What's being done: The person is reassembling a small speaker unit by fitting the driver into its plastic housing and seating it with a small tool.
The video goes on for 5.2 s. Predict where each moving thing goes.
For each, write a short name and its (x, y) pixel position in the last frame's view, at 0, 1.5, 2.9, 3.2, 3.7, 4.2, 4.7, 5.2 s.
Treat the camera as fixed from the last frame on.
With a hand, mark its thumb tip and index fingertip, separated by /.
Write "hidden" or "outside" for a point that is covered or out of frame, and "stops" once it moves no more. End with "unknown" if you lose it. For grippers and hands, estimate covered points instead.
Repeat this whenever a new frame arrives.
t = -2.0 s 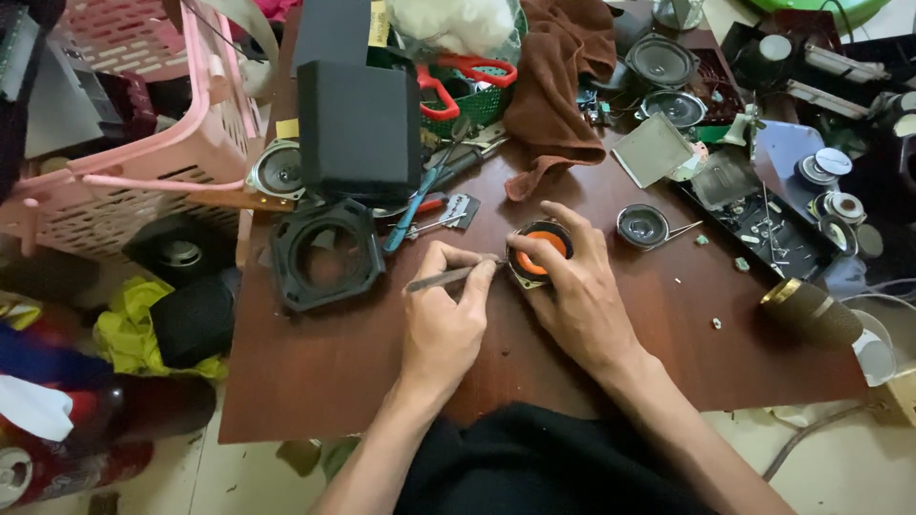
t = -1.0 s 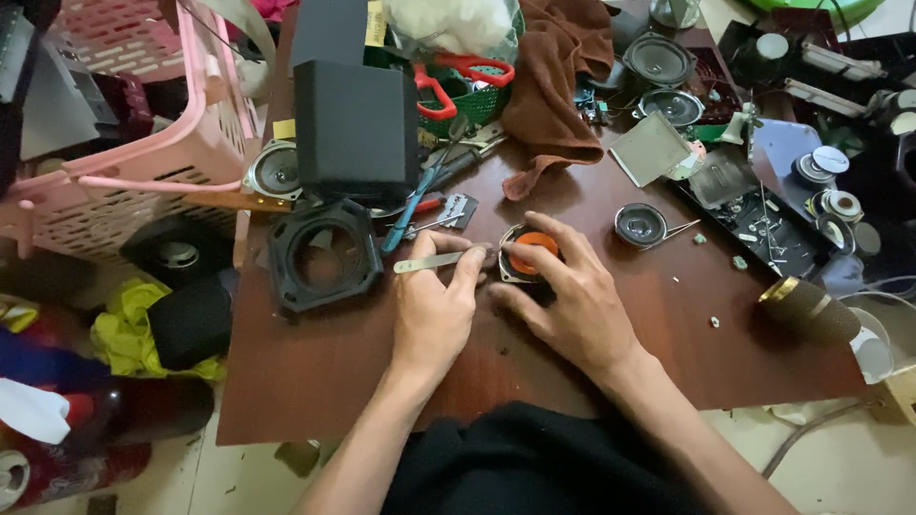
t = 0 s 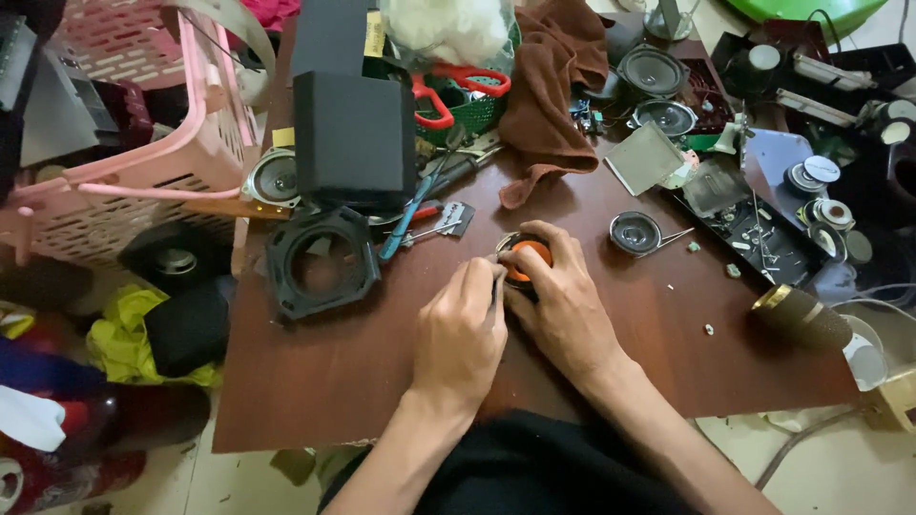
metal tweezers: (495, 289) (476, 278) (480, 281) (477, 280) (474, 280) (472, 281) (471, 279) (459, 269)
left hand: (498, 271)/(498, 279) (491, 261)/(486, 267) (494, 265)/(489, 268) (494, 263)/(486, 268) (495, 259)/(484, 264) (496, 262)/(486, 266) (496, 262)/(488, 267) (487, 255)/(482, 261)

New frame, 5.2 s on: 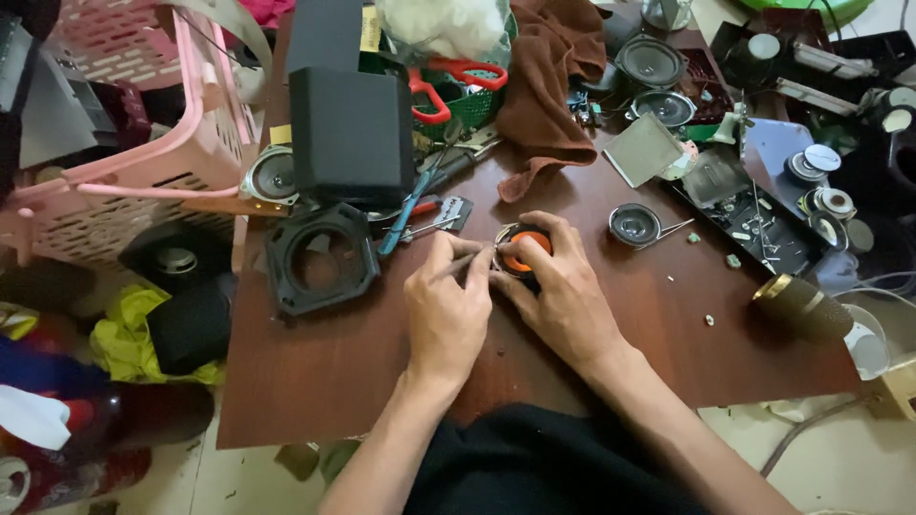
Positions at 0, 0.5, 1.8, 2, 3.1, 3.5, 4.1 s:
metal tweezers: (459, 263) (449, 260) (439, 248) (440, 246) (432, 239) (433, 222) (432, 227)
left hand: (487, 249)/(482, 256) (482, 247)/(472, 251) (482, 239)/(473, 242) (483, 236)/(472, 240) (478, 238)/(467, 238) (477, 229)/(469, 228) (472, 236)/(463, 234)

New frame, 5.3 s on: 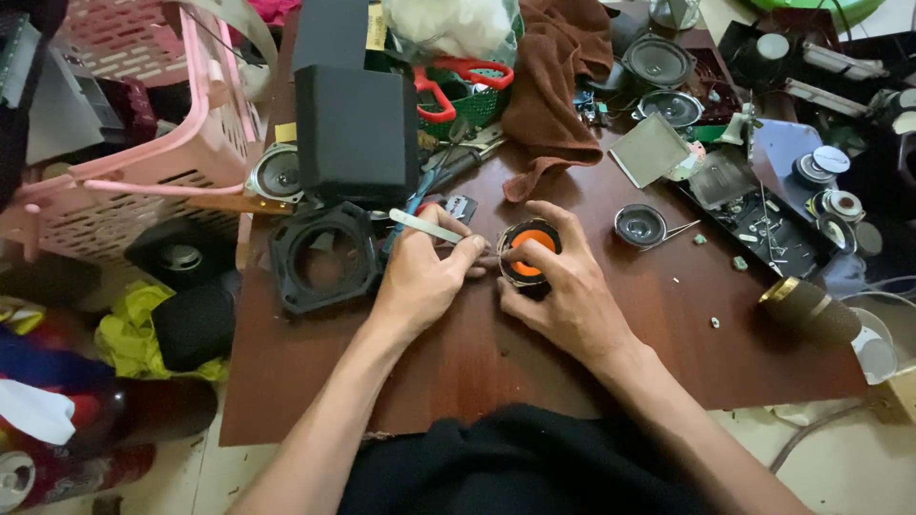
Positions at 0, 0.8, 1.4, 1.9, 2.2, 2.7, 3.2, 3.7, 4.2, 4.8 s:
metal tweezers: (439, 232) (445, 247) (447, 250) (450, 255) (459, 258) (451, 254) (454, 253) (450, 252) (455, 255) (439, 249)

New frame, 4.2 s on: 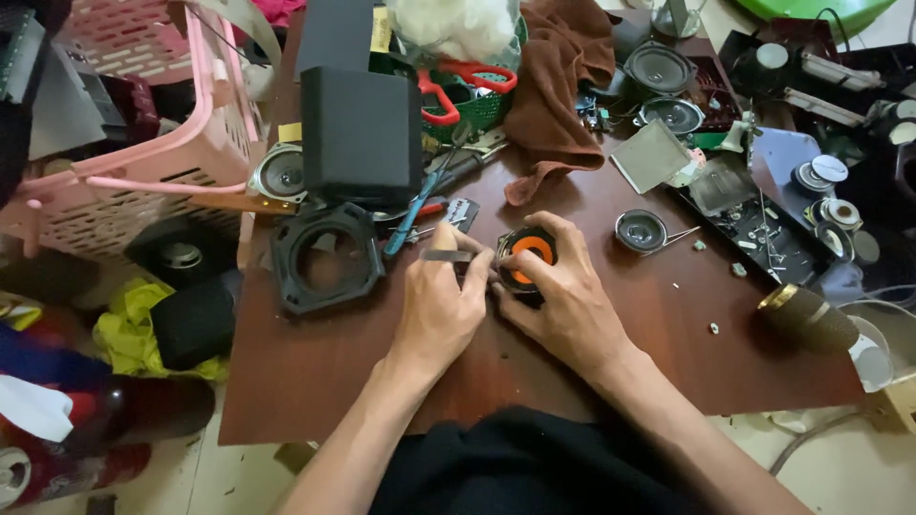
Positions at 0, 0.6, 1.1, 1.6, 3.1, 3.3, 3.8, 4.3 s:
metal tweezers: (455, 256) (440, 248) (452, 255) (438, 248) (446, 252) (441, 236) (490, 273) (490, 273)
silver razor blade: (457, 212) (457, 212) (457, 212) (457, 212) (457, 212) (457, 212) (457, 212) (476, 254)
dark flat blade: (469, 215) (469, 215) (469, 215) (469, 215) (469, 215) (469, 215) (469, 215) (485, 245)
left hand: (486, 254)/(477, 255) (479, 249)/(468, 251) (486, 252)/(477, 252) (477, 251)/(466, 249) (477, 260)/(467, 257) (469, 264)/(460, 259) (469, 259)/(453, 260) (455, 264)/(455, 240)
right hand: (498, 286)/(509, 264) (496, 286)/(507, 263) (495, 286)/(506, 264) (494, 287)/(505, 263) (497, 281)/(513, 251) (497, 280)/(515, 247) stops

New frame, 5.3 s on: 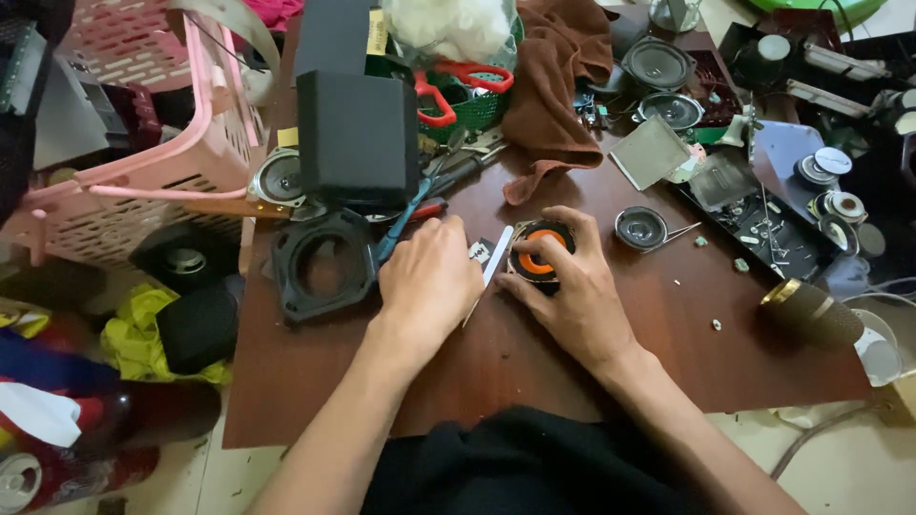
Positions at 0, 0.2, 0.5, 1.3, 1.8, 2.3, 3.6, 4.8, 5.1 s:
orange-cone speaker driver: (541, 253) (541, 254) (542, 254) (560, 243) (565, 244) (573, 240) (563, 249) stops
metal tweezers: (490, 272) (490, 272) (490, 272) (490, 272) (516, 275) (507, 251) (483, 213) stops
silver razor blade: (477, 253) (480, 252) (489, 248) (510, 239) hidden hidden (526, 238) stops
dark flat blade: (487, 249) (490, 248) (490, 248) (490, 248) (490, 248) (488, 242) (446, 219) stops
left hand: (466, 265)/(454, 250) (471, 262)/(466, 253) (468, 223)/(466, 219) (508, 245)/(521, 240) (534, 260)/(535, 256) (488, 277)/(481, 268) (525, 243)/(521, 246) (529, 247)/(520, 252) (522, 244)/(517, 248)
right hand: (497, 279)/(516, 245) (497, 279)/(515, 245) (498, 278)/(516, 246) (526, 272)/(538, 245) (538, 271)/(539, 239) (537, 256)/(549, 225) (533, 275)/(540, 246) stops

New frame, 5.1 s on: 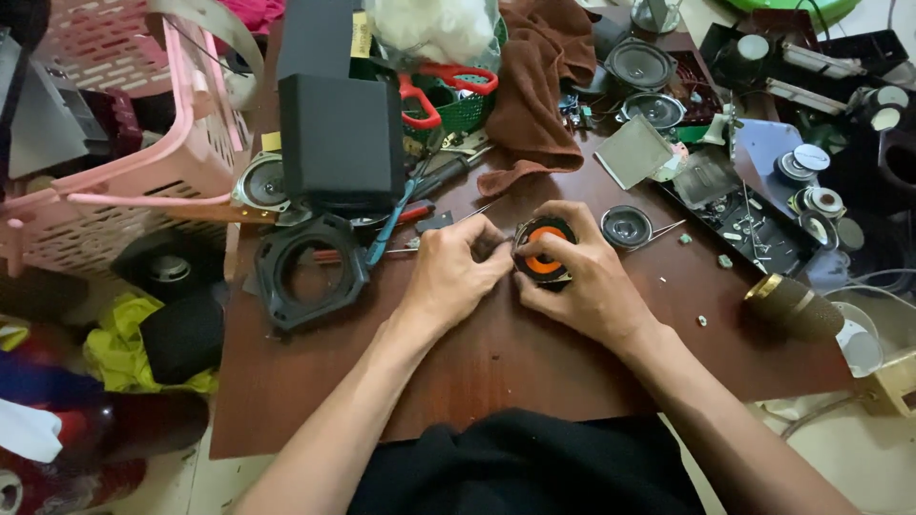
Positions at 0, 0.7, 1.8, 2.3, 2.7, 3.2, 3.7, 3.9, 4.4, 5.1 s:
silver razor blade: (511, 243) (510, 241) (511, 247) (509, 246) (500, 223) stops
left hand: (509, 245)/(503, 250) (512, 245)/(507, 248) (511, 258)/(503, 260) (511, 252)/(500, 258) (501, 233)/(505, 231) stops
right hand: (518, 280)/(522, 253) (518, 278)/(521, 250) (515, 277)/(522, 249) (517, 273)/(516, 236) (521, 248)/(533, 238) (519, 245)/(525, 220) (514, 242)/(528, 232) (523, 240)/(530, 232) (515, 243)/(524, 232) (522, 236)/(518, 222)

